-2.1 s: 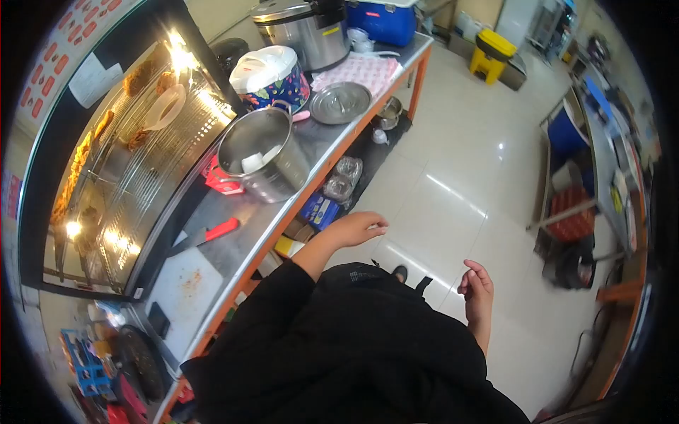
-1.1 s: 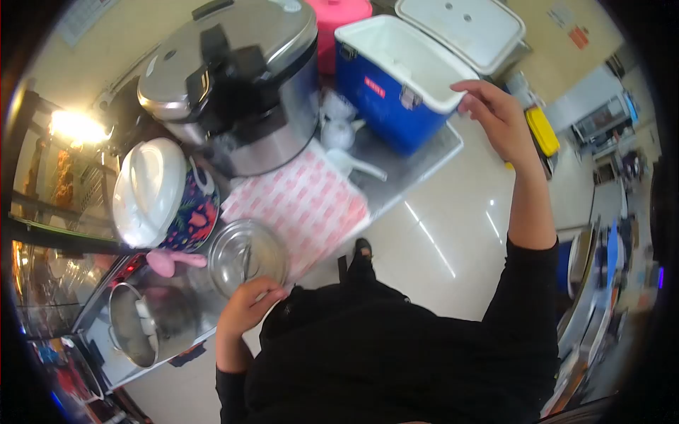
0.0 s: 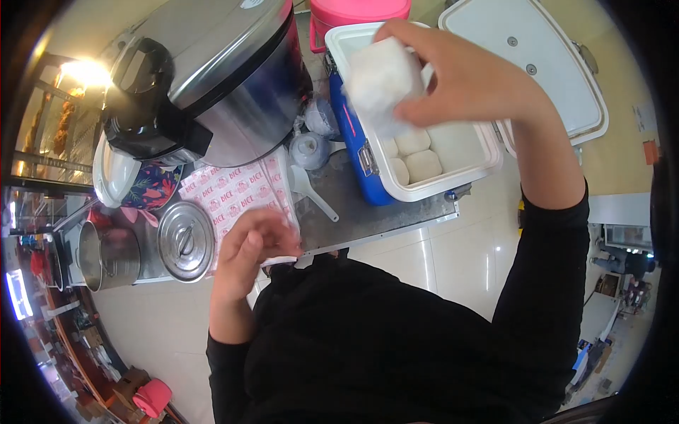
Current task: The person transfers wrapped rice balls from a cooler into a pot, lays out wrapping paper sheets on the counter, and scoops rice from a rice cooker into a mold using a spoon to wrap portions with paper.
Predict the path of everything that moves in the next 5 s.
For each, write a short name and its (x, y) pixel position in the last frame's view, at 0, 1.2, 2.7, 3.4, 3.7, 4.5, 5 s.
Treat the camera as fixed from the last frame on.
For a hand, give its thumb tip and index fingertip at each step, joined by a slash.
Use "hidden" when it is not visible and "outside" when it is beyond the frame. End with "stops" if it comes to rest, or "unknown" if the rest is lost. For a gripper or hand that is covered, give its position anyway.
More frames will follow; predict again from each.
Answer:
white wrapped rice ball: (383, 76) (98, 323) (114, 273) (114, 274) hidden hidden hidden
white wrapped rice ball: hidden (471, 31) (97, 267) (121, 259) hidden hidden hidden
left hand: (251, 236)/(280, 215) (85, 331)/(87, 315) (113, 280)/(118, 246) (118, 270)/(120, 243) (115, 261)/(114, 234) (101, 268)/(85, 254) (107, 256)/(93, 232)
right hand: (404, 117)/(378, 57) (485, 45)/(487, 30) (99, 266)/(92, 263) (63, 251)/(60, 245) (123, 157)/(130, 132) (371, 124)/(381, 109) (360, 124)/(381, 103)

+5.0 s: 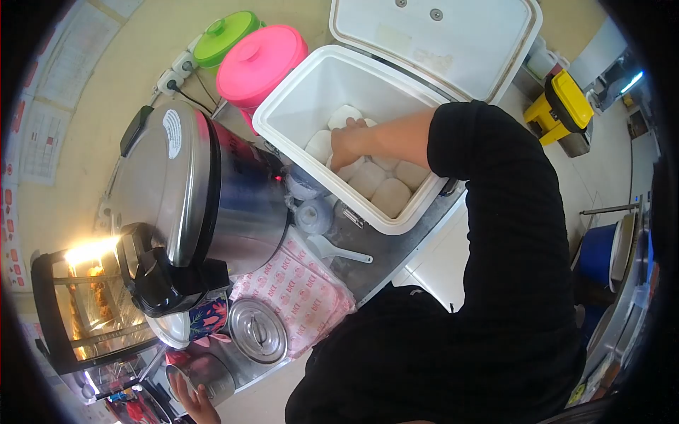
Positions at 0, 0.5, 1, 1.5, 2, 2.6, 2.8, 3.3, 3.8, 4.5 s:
white wrapped rice ball: hidden (355, 149) (332, 331) (257, 374) (235, 409) (238, 419) (238, 416) (239, 422) outside (184, 398)
white wrapped rice ball: hidden hidden hidden hidden hidden hidden hidden hidden (467, 63) (205, 404)
left hand: (200, 387)/(178, 374) (235, 356)/(206, 327) (311, 346)/(324, 292) (241, 388)/(242, 348) (226, 420)/(218, 390) outside/(222, 406) outside/(223, 404) outside/(222, 409) outside/(190, 417) (189, 405)/(180, 392)
right hand: (336, 172)/(342, 138) (341, 164)/(342, 144) (355, 165)/(346, 153) (383, 178)/(359, 167) (403, 167)/(401, 167) (405, 165)/(397, 160) (351, 158)/(343, 151) (362, 140)/(351, 133) (395, 61)/(381, 33) (194, 413)/(182, 389)

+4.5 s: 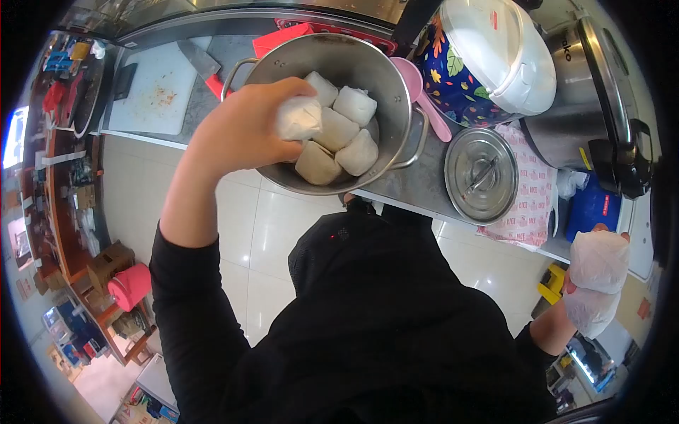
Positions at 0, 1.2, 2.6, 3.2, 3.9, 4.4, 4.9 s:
white wrapped rice ball: (299, 118) (382, 129) (390, 126) hidden hidden hidden hidden
white wrapped rice ball: (598, 261) (569, 250) (570, 249) (388, 115) (333, 152) (356, 159) (320, 159)
white wrapped rice ball: (590, 310) (562, 298) (564, 296) (455, 170) (384, 107) (377, 124) (350, 112)
left hand: (287, 143)/(305, 98) (397, 133)/(388, 116) (373, 142)/(387, 111) (415, 171)/(413, 93) (309, 170)/(339, 133) (334, 182)/(351, 144) (314, 156)/(325, 130)
right hand: (616, 272)/(620, 234) (549, 270)/(590, 232) (555, 264)/(590, 230) (480, 199)/(411, 88) (410, 142)/(394, 87) (402, 119)/(374, 108) (361, 138)/(374, 106)

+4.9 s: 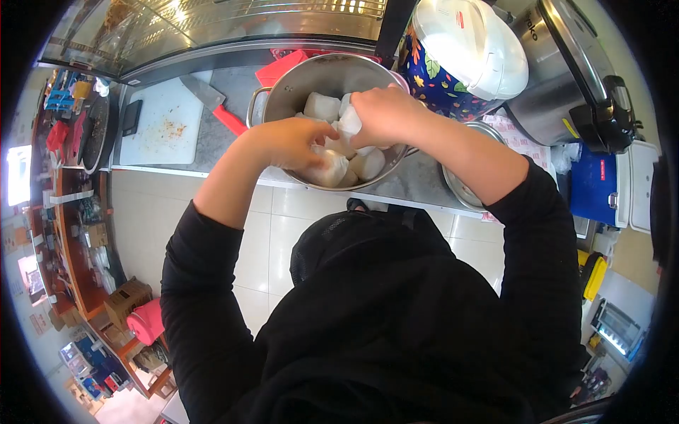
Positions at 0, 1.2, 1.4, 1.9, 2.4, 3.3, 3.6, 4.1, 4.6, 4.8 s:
white wrapped rice ball: (349, 123) (337, 124) (334, 137) hidden hidden hidden hidden hidden (345, 145) (345, 145)
white wrapped rice ball: hidden hidden hidden hidden hidden hidden hidden hidden (645, 166) (598, 135)
white wrapped rice ball: hidden hidden hidden hidden hidden hidden hidden hidden (634, 198) (601, 192)
left hand: (323, 165)/(330, 142) (329, 174)/(323, 150) (338, 160)/(321, 117) (366, 149)/(344, 124) (352, 144)/(332, 126) (350, 141)/(326, 112) (354, 143)/(327, 117) (361, 141)/(334, 119) (350, 128)/(341, 132) (355, 114)/(348, 91)
right hand: (361, 144)/(369, 115) (346, 149)/(351, 119) (351, 154)/(343, 125) (440, 171)/(428, 127) (649, 199)/(650, 192) (592, 175)/(595, 162) (587, 160)/(588, 146) (603, 167)/(603, 151) (647, 192)/(637, 175) (623, 168)/(587, 115)

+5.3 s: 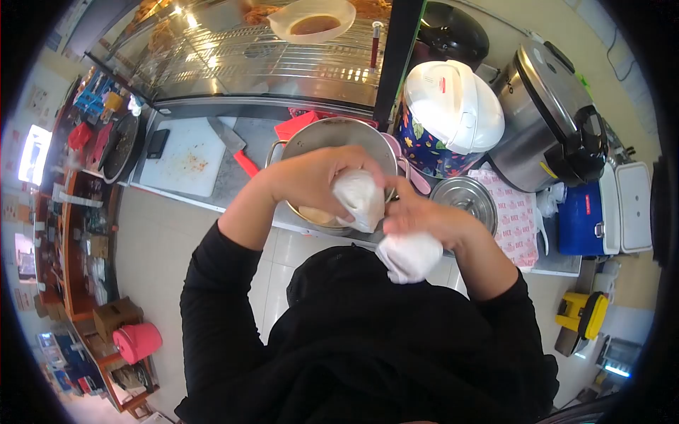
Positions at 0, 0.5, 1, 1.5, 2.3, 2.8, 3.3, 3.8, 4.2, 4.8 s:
white wrapped rice ball: (359, 198) (355, 170) (354, 169) (351, 174) hidden hidden hidden hidden hidden hidden
white wrapped rice ball: (410, 257) (400, 262) (377, 132) (354, 146) hidden hidden hidden hidden hidden hidden
left hand: (347, 222)/(378, 187) (343, 178)/(364, 159) (349, 180)/(356, 165) (345, 181)/(353, 165) (513, 201)/(517, 183) (576, 212)/(576, 196) (567, 221)/(563, 202) (561, 228)/(558, 209) (558, 229)/(553, 214) (569, 231)/(567, 216)
right hand: (384, 224)/(374, 195) (402, 286)/(389, 246) (367, 134)/(384, 110) (360, 159)/(357, 152) (623, 204)/(621, 196) (578, 202)/(580, 187) (580, 223)/(577, 209) (573, 187)/(570, 192) (581, 217)/(571, 206) (585, 217)/(573, 223)

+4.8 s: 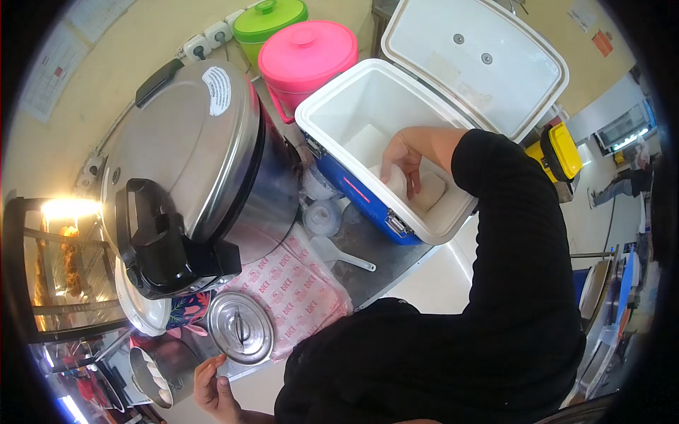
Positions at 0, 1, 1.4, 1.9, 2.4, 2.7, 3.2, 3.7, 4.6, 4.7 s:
white wrapped rice ball: (395, 182) (290, 309) (240, 380) outside outside (132, 419) (133, 418) (141, 410) (133, 390) (134, 389)
white wrapped rice ball: hidden hidden (247, 363) (185, 411) (132, 410) (128, 407) (127, 408) (137, 397) (171, 396) (170, 397)
white wrapped rice ball: (429, 190) hidden hidden hidden (393, 161) (136, 403) (163, 378) (161, 374) (159, 367) (159, 367)
left hand: (222, 378)/(211, 362) (299, 339)/(285, 257) (228, 401)/(229, 336) outside/(168, 396) outside/(122, 410) outside/(119, 400) outside/(122, 395) (138, 415)/(135, 394) (137, 392)/(123, 384) (139, 390)/(126, 383)
right hand: (384, 183)/(383, 197) (313, 351)/(307, 273) (421, 191)/(412, 187) (400, 193)/(387, 177) (404, 201)/(415, 85) (151, 408)/(125, 402) (163, 375)/(158, 376) (138, 403)/(128, 385) (173, 396)/(167, 392) (172, 397)/(168, 394)

